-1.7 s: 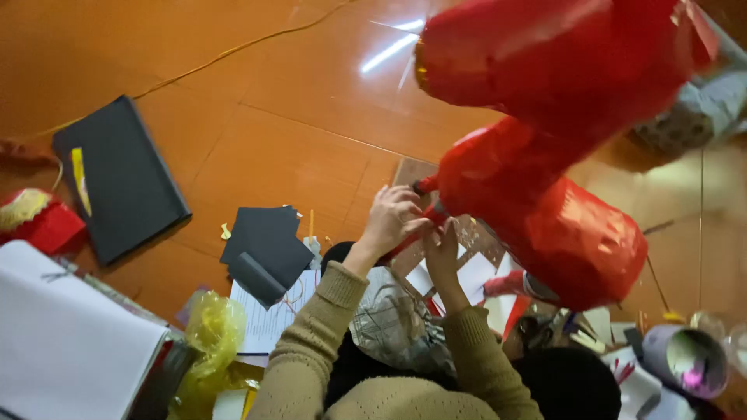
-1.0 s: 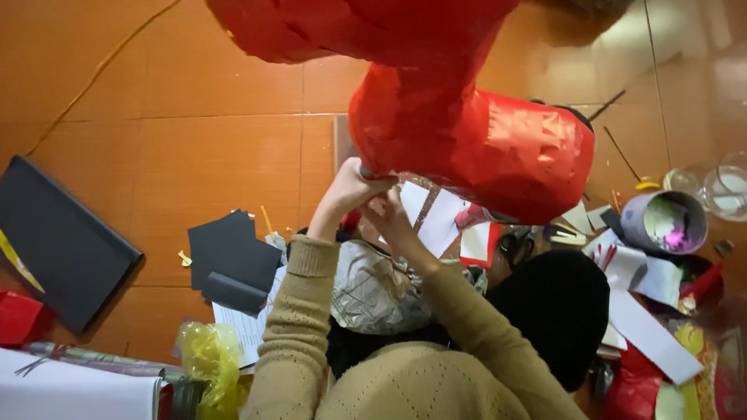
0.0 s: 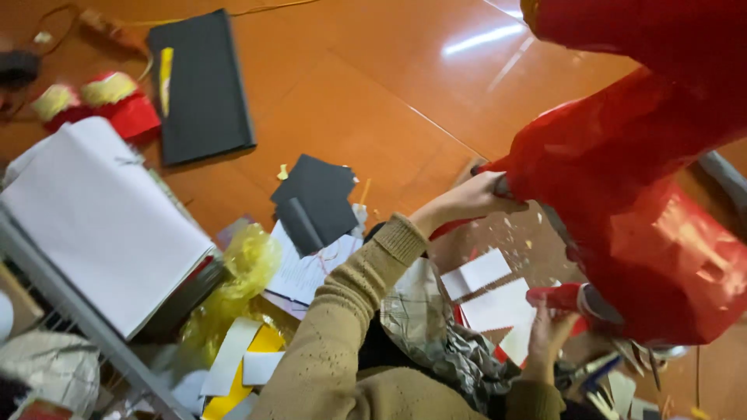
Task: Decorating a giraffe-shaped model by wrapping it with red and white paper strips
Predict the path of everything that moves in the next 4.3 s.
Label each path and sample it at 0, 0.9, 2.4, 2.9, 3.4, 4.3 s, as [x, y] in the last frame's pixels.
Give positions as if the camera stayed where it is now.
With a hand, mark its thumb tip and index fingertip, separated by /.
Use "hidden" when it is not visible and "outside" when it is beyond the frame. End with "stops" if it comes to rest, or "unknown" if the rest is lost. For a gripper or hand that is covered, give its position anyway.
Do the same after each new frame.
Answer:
red paper-covered animal model: [624, 187] outside [381, 43] stops
bamboo animal frame with grey paper: [726, 181] [726, 181] [726, 181] outside outside [503, 179]
left hand: [527, 208]/[533, 193] [298, 12]/[286, 16] [472, 262]/[467, 257] unknown
right hand: [543, 294]/[565, 293] [377, 248]/[378, 250] [662, 218]/[656, 217] outside [741, 187]/[740, 192] [444, 308]/[442, 309]

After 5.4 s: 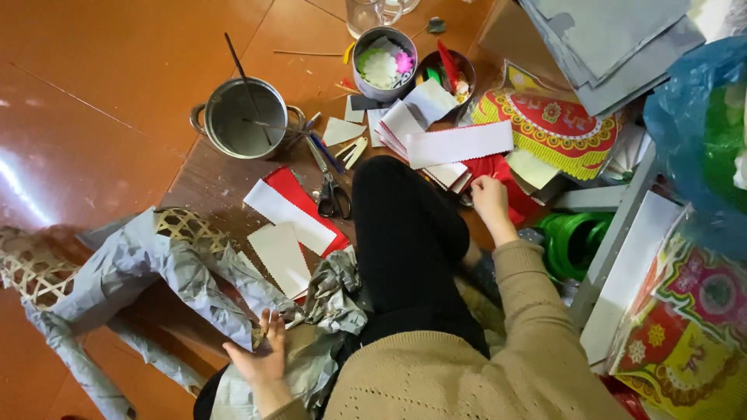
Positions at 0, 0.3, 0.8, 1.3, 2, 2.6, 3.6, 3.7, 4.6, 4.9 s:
bamboo animal frame with grey paper: [123, 257] [86, 270] stops
curled black paper sheet: outside outside outside outside outside outside outside outside [221, 395] [223, 402]
left hand: [221, 345]/[253, 315] [189, 375]/[195, 362] outside outside outside outside outside outside outside [216, 411]/[214, 411]
right hand: [475, 185]/[471, 188] [435, 172]/[435, 173] [310, 242]/[307, 238] [308, 233]/[313, 229] [317, 235]/[319, 232] [315, 245]/[312, 242] [254, 290]/[249, 268] [263, 297]/[257, 288] [256, 355]/[264, 345] [242, 366]/[246, 354]

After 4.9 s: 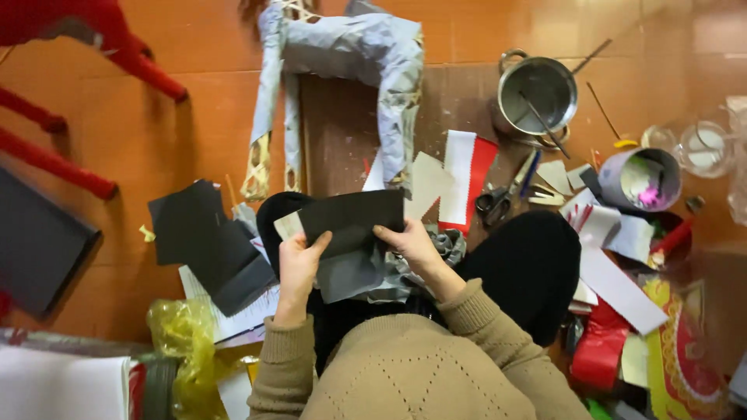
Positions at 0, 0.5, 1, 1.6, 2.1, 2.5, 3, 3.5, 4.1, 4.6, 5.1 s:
bamboo animal frame with grey paper: [344, 47] [344, 47] [344, 47] [344, 47] [344, 47] [344, 47] [342, 48] [343, 59] [346, 32] [369, 77] [376, 73]
curled black paper sheet: [348, 233] [345, 240] [385, 195] [405, 178] [388, 182] [384, 170] [384, 167] [384, 189] [389, 187] [384, 212] [378, 212]
left hand: [330, 230]/[325, 229] [286, 241]/[285, 242] [287, 237]/[285, 229] [363, 176]/[382, 175] [366, 179]/[375, 181] [383, 174]/[387, 175] [391, 165]/[385, 167] [391, 162]/[380, 151] [394, 163]/[380, 150] [401, 185]/[394, 188] [396, 184]/[391, 189]
right hand: [372, 229]/[379, 226] [378, 225]/[377, 224] [406, 203]/[406, 199] [412, 181]/[416, 185] [430, 204]/[422, 181] [395, 157]/[401, 154] [385, 139]/[397, 136] [378, 155]/[385, 157] [392, 212]/[395, 198] [388, 203]/[397, 188] [394, 193]/[387, 192]

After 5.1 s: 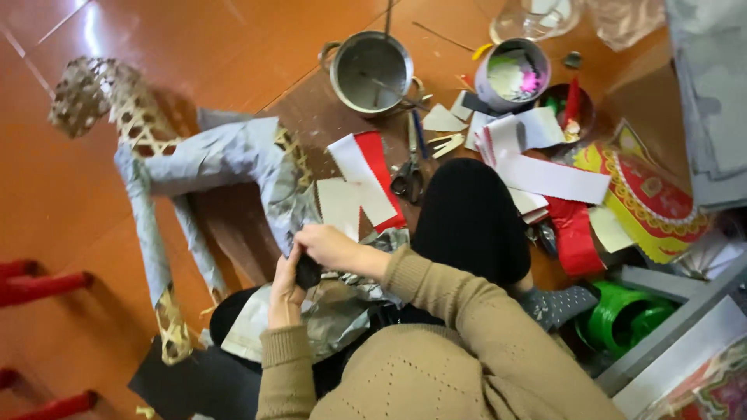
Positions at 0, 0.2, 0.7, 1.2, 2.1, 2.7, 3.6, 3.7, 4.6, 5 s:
curled black paper sheet: [307, 268] [305, 267] [302, 268] [303, 265] [295, 268] [288, 271] stops
red paper strip with white back: hidden hidden [493, 147] [493, 143] [425, 221] [415, 237] [419, 282] [419, 281] [441, 137] [368, 150]
long white paper strip: hidden hidden hidden hidden hidden hidden [504, 328] [497, 327] [355, 304] [413, 336]
left hand: [302, 236]/[304, 240] [302, 239]/[299, 243] [302, 241]/[307, 238] [297, 236]/[301, 246] [315, 246]/[289, 220] [363, 259]/[361, 253] [370, 295]/[372, 285] [373, 293]/[370, 289] [339, 313]/[338, 307] [302, 295]/[301, 290]
right hand: [307, 245]/[301, 248] [302, 245]/[299, 237] [507, 124]/[506, 122] [507, 122]/[509, 121] [422, 205]/[395, 175] [456, 225]/[443, 215] [389, 279]/[393, 276] [380, 291]/[381, 282] [344, 100]/[341, 99] [353, 144]/[341, 125]

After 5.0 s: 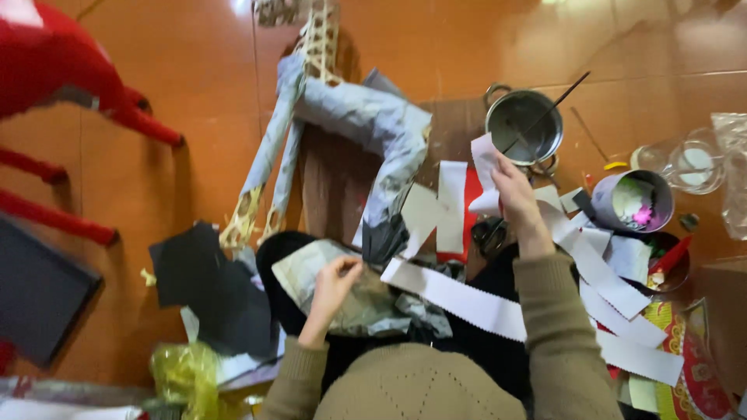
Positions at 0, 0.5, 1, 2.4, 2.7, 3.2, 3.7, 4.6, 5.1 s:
bamboo animal frame with grey paper: [356, 114] [356, 114] [356, 114] [362, 118] [363, 119] [351, 127] [343, 131] stops
curled black paper sheet: [383, 239] [383, 239] [383, 239] hidden hidden [397, 269] [390, 270] hidden hidden
red paper strip with white back: [496, 187] [440, 261] [440, 252] [441, 231] [449, 231] [458, 241] [350, 228] [420, 229] [442, 221]
left hand: [361, 267]/[361, 263] [336, 243]/[366, 245] [374, 232]/[371, 235] [407, 238]/[386, 221] [409, 241]/[393, 226] [382, 231]/[387, 223] [327, 217]/[291, 203] [410, 233]/[390, 218] [407, 237]/[388, 220]
right hand: [489, 174]/[486, 153] [368, 271]/[367, 249] [402, 262]/[401, 276] [412, 236]/[405, 240] [387, 212]/[384, 233] [373, 217]/[378, 230] [371, 218]/[380, 229] [405, 218]/[409, 220] [536, 212]/[519, 224]

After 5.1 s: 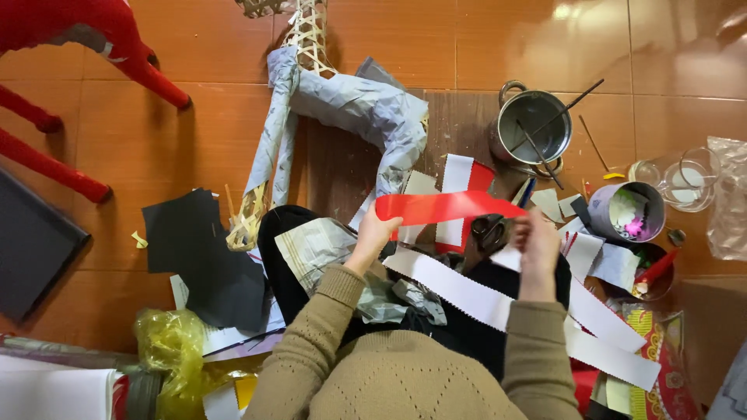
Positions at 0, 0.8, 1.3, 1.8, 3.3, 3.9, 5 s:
red paper strip with white back: [441, 208] [441, 221] [417, 155] [426, 200] [427, 179] [403, 195] [389, 214]
left hand: [405, 220]/[387, 202] [399, 229]/[357, 189] [439, 183]/[455, 167] [405, 206]/[386, 189] [441, 186]/[441, 158] [408, 185]/[403, 188] [406, 208]/[388, 173]
right hand: [533, 207]/[515, 218] [371, 202]/[381, 201] [391, 208]/[412, 183] [418, 195]/[424, 193] [397, 183]/[422, 173] [381, 219]/[400, 208] [377, 166]/[392, 179]

